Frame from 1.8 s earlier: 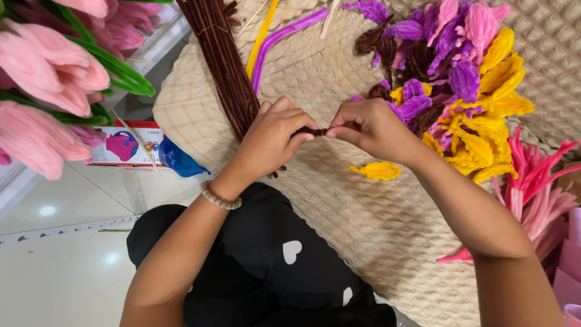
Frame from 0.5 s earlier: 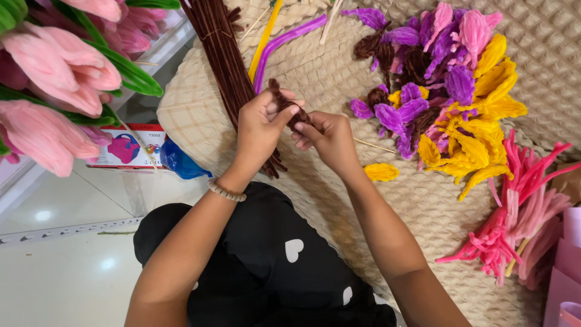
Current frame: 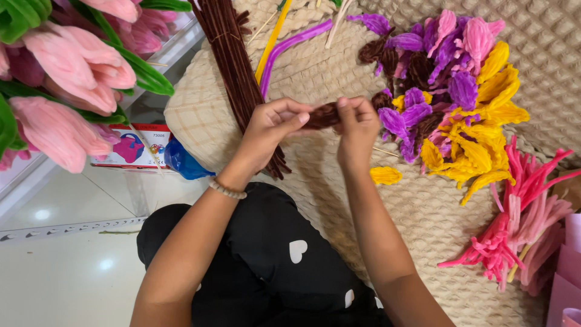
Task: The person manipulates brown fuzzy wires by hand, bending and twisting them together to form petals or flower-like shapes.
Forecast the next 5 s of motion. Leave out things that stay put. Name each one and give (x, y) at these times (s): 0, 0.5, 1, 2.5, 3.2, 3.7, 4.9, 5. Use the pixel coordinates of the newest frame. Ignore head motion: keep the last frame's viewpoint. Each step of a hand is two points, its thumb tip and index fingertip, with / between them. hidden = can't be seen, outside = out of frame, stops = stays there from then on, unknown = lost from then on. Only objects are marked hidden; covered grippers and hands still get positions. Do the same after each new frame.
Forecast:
brown pipe cleaner petal: (322, 115) (312, 128) (294, 106) (296, 120) (310, 138) (311, 146) (314, 116) (315, 114)
left hand: (312, 115)/(315, 108) (318, 140)/(321, 138) (310, 112)/(312, 105) (313, 118)/(317, 118) (305, 128)/(317, 128) (311, 136)/(311, 139) (314, 124)/(300, 140) (315, 120)/(299, 135)
right hand: (343, 99)/(340, 107) (318, 113)/(324, 107) (311, 124)/(313, 113) (294, 142)/(291, 155) (299, 147)/(298, 159) (297, 154)/(304, 170) (316, 134)/(306, 153) (318, 131)/(307, 149)

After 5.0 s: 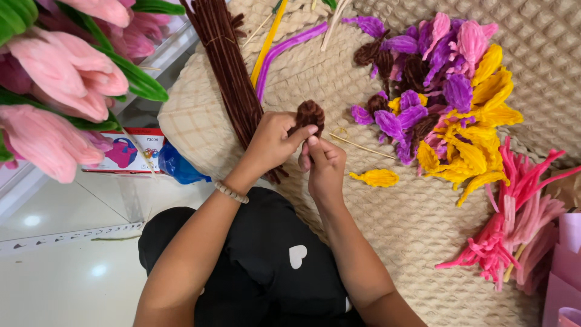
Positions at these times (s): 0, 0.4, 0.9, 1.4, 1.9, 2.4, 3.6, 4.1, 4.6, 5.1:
brown pipe cleaner petal: (310, 119) (289, 126) (283, 128) (285, 139) (291, 142) (297, 138) (376, 115) (423, 124) (416, 122) (416, 122)
large bundle of brown pipe cleaners: (234, 84) (234, 84) (234, 84) (234, 84) (234, 84) (234, 84) (234, 84) (234, 84) (255, 89) (269, 84)
left hand: (309, 125)/(293, 141) (306, 132)/(298, 138) (307, 124)/(295, 141) (303, 122)/(301, 133) (307, 130)/(315, 122) (309, 146)/(320, 132) (292, 111)/(301, 87) (243, 88)/(251, 79) (260, 94)/(239, 78) (281, 106)/(254, 82)
right hand: (313, 136)/(302, 154) (293, 145)/(289, 162) (289, 148)/(284, 164) (288, 152)/(283, 170) (296, 155)/(287, 168) (301, 150)/(288, 160) (366, 134)/(352, 141) (412, 139)/(422, 145) (272, 116)/(269, 108) (266, 12)/(279, 16)

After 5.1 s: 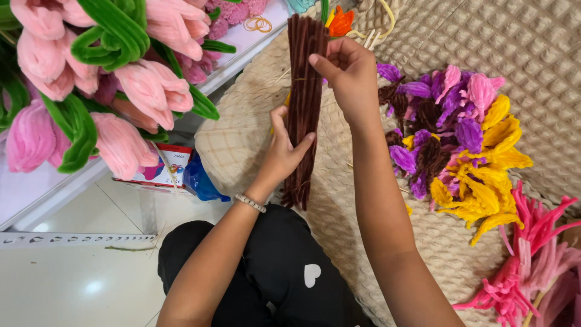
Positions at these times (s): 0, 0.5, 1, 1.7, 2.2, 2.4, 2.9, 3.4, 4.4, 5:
large bundle of brown pipe cleaners: (303, 114) (295, 116) (293, 116) (293, 119) (273, 125) (266, 119) (304, 113) (312, 113) (327, 109) (327, 109)
small bunch of brown pipe cleaners: hidden hidden hidden hidden hidden hidden (347, 148) (372, 160) (359, 161) (378, 169)
left hand: (312, 133)/(290, 111) (307, 133)/(291, 106) (304, 134)/(289, 106) (304, 136)/(290, 114) (289, 127)/(270, 111) (278, 107)/(236, 99) (329, 160)/(338, 146) (320, 194)/(323, 173) (329, 147)/(335, 146) (386, 137)/(401, 127)
right hand: (310, 56)/(321, 60) (302, 58)/(315, 73) (308, 53)/(313, 65) (304, 61)/(293, 64) (343, 95)/(332, 103) (365, 150)/(354, 152) (347, 207)/(336, 202) (416, 216)/(397, 205) (371, 209)/(363, 208) (374, 147)/(392, 170)

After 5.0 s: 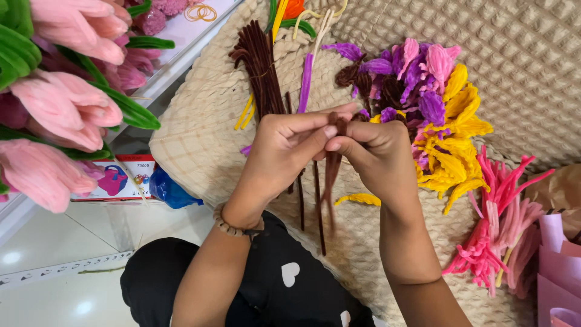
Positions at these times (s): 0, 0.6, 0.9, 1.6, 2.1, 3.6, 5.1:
small bunch of brown pipe cleaners: (333, 163) (339, 175) (323, 165) (264, 132) (275, 148) (259, 171) (261, 129)
left hand: (334, 129)/(350, 116) (329, 122)/(338, 112) (311, 108)/(317, 110) (207, 78)/(218, 75) (220, 85)/(229, 84) (232, 85)/(236, 77) (243, 92)/(258, 98)
right hand: (326, 139)/(348, 161) (322, 109)/(316, 137) (306, 115)/(296, 130) (317, 181)/(312, 183) (328, 233)/(331, 221) (282, 266)/(280, 266) (269, 141)/(260, 154)

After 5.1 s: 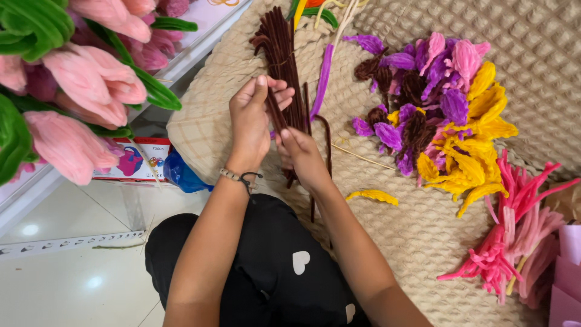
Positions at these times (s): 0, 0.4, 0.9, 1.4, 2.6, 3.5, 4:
small bunch of brown pipe cleaners: (277, 116) (278, 131) (279, 132) (295, 155) (294, 123) (314, 114) (297, 106)
single brown pipe cleaner: (329, 163) (329, 163) (329, 163) (329, 163) (329, 163) (329, 163) (330, 176)
left hand: (261, 77)/(276, 84) (259, 73)/(272, 83) (259, 72)/(274, 82) (285, 80)/(292, 82) (276, 85)/(293, 98) (319, 119)/(316, 97) (298, 106)/(310, 104)
right hand: (284, 130)/(275, 142) (286, 153)/(279, 151) (286, 154)/(278, 161) (301, 152)/(300, 144) (294, 126)/(291, 132) (319, 123)/(324, 108) (330, 115)/(332, 114)

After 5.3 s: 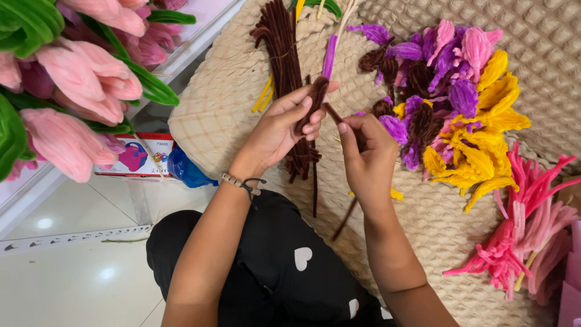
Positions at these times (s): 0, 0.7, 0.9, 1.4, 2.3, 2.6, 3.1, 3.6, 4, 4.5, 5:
small bunch of brown pipe cleaners: (311, 103) (316, 102) (324, 121) (315, 116) hidden hidden hidden hidden hidden hidden hidden
single brown pipe cleaner: (354, 202) (336, 113) (332, 103) (331, 121) (352, 149) (345, 154) (347, 160) (328, 165) (325, 162) (333, 166) (335, 166)
left hand: (312, 98)/(332, 83) (317, 101)/(330, 85) (330, 116)/(346, 111) (326, 103)/(337, 108) (336, 136)/(339, 127) (330, 131)/(329, 132) (326, 130)/(326, 137) (314, 138)/(315, 141) (315, 137)/(313, 144) (329, 130)/(320, 142) (327, 131)/(329, 137)
right hand: (341, 123)/(339, 124) (340, 122)/(339, 102) (332, 114)/(349, 108) (324, 126)/(339, 115) (374, 106)/(377, 99) (366, 101)/(381, 80) (375, 93)/(380, 73) (345, 88)/(338, 79) (349, 87)/(333, 79) (355, 86)/(354, 60) (374, 83)/(362, 65)

